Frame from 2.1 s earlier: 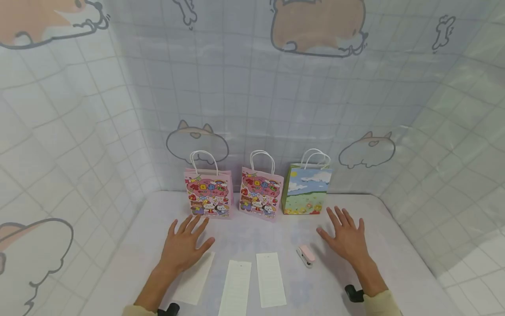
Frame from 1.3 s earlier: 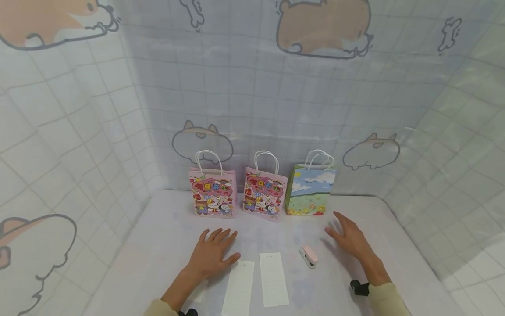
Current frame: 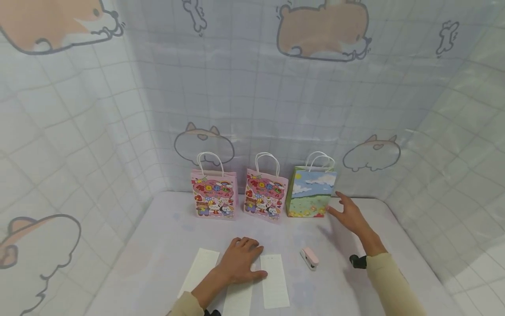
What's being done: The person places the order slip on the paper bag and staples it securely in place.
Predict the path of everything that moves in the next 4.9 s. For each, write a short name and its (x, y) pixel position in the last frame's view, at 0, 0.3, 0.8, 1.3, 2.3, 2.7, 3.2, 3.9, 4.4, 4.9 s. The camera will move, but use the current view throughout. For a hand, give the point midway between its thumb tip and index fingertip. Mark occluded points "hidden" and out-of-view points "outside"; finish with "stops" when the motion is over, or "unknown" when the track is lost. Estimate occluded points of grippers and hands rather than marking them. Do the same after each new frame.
left hand: (258, 264) (260, 266) (262, 268) (263, 268) (265, 269) (266, 269) (267, 270) (268, 272) (264, 266) (255, 256)
right hand: (327, 201) (328, 197) (326, 189) (325, 182) (323, 180) (324, 183) (325, 189) (325, 192) (328, 192) (332, 193)

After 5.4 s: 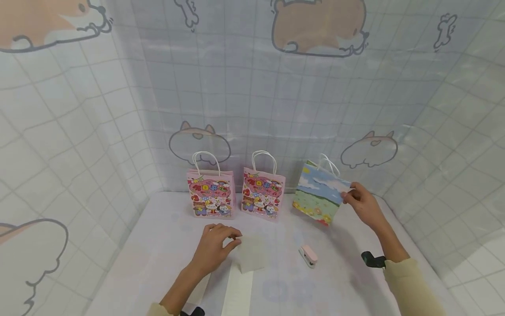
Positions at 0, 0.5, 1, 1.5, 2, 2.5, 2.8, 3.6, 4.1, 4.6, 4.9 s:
blue and green landscape paper bag: (320, 195) (324, 199) (321, 206) (311, 211) (296, 214) (275, 221) (269, 224) (265, 228) stops
white order slip: (252, 253) (237, 245) (231, 237) (231, 235) (238, 235) (257, 233) (259, 231) (264, 225) stops
left hand: (233, 243) (217, 238) (209, 232) (210, 232) (218, 232) (239, 228) (242, 226) (247, 218) (248, 213) stops
right hand: (339, 194) (344, 202) (342, 202) (332, 206) (315, 208) (294, 212) (287, 214) (281, 217) (281, 217) (278, 217) (275, 214)

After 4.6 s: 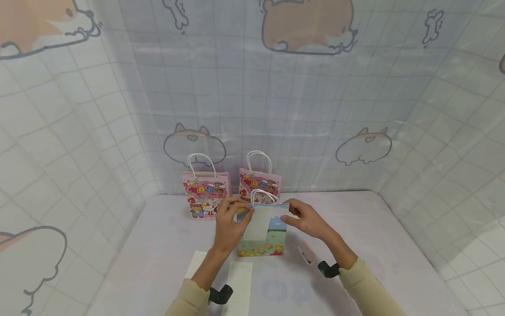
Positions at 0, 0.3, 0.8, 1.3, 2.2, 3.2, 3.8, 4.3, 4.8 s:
right hand: (275, 216) (271, 213) (266, 211) (265, 209) (266, 209) (266, 210) (266, 210) (266, 210) (273, 210)

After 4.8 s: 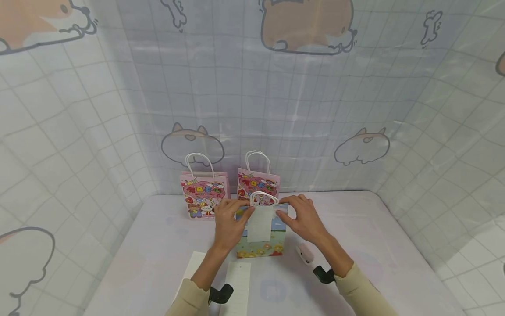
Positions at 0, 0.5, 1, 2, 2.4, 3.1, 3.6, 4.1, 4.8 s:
right hand: (272, 210) (283, 217) (292, 229) (298, 252) (297, 254) (298, 257) (299, 261) (295, 257) (296, 263)

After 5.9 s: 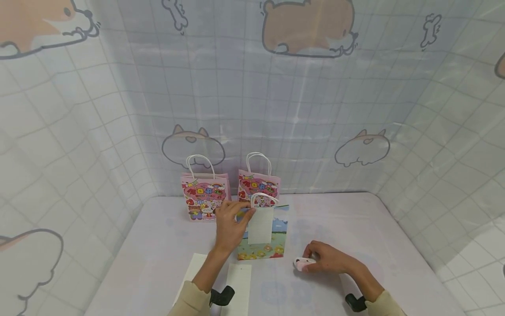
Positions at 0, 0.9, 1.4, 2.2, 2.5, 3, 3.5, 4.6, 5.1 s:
small pink stapler: (305, 264) (304, 250) (303, 240) (302, 223) (299, 218) (297, 208) (289, 196) (268, 200) (267, 203)
right hand: (298, 265) (296, 252) (296, 242) (293, 226) (290, 220) (288, 211) (281, 197) (259, 201) (255, 206)

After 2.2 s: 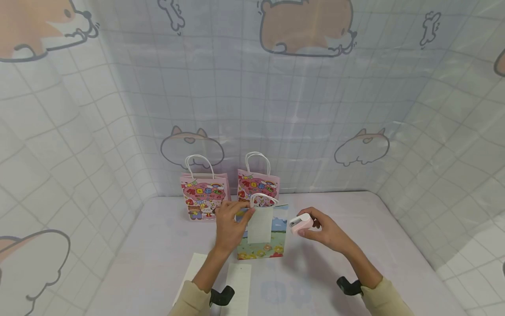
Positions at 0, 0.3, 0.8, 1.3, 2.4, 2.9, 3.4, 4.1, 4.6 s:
small pink stapler: (301, 223) (298, 218) (296, 208) (288, 195) (267, 199) (266, 202) stops
right hand: (292, 226) (289, 220) (287, 211) (280, 197) (258, 201) (254, 206) stops

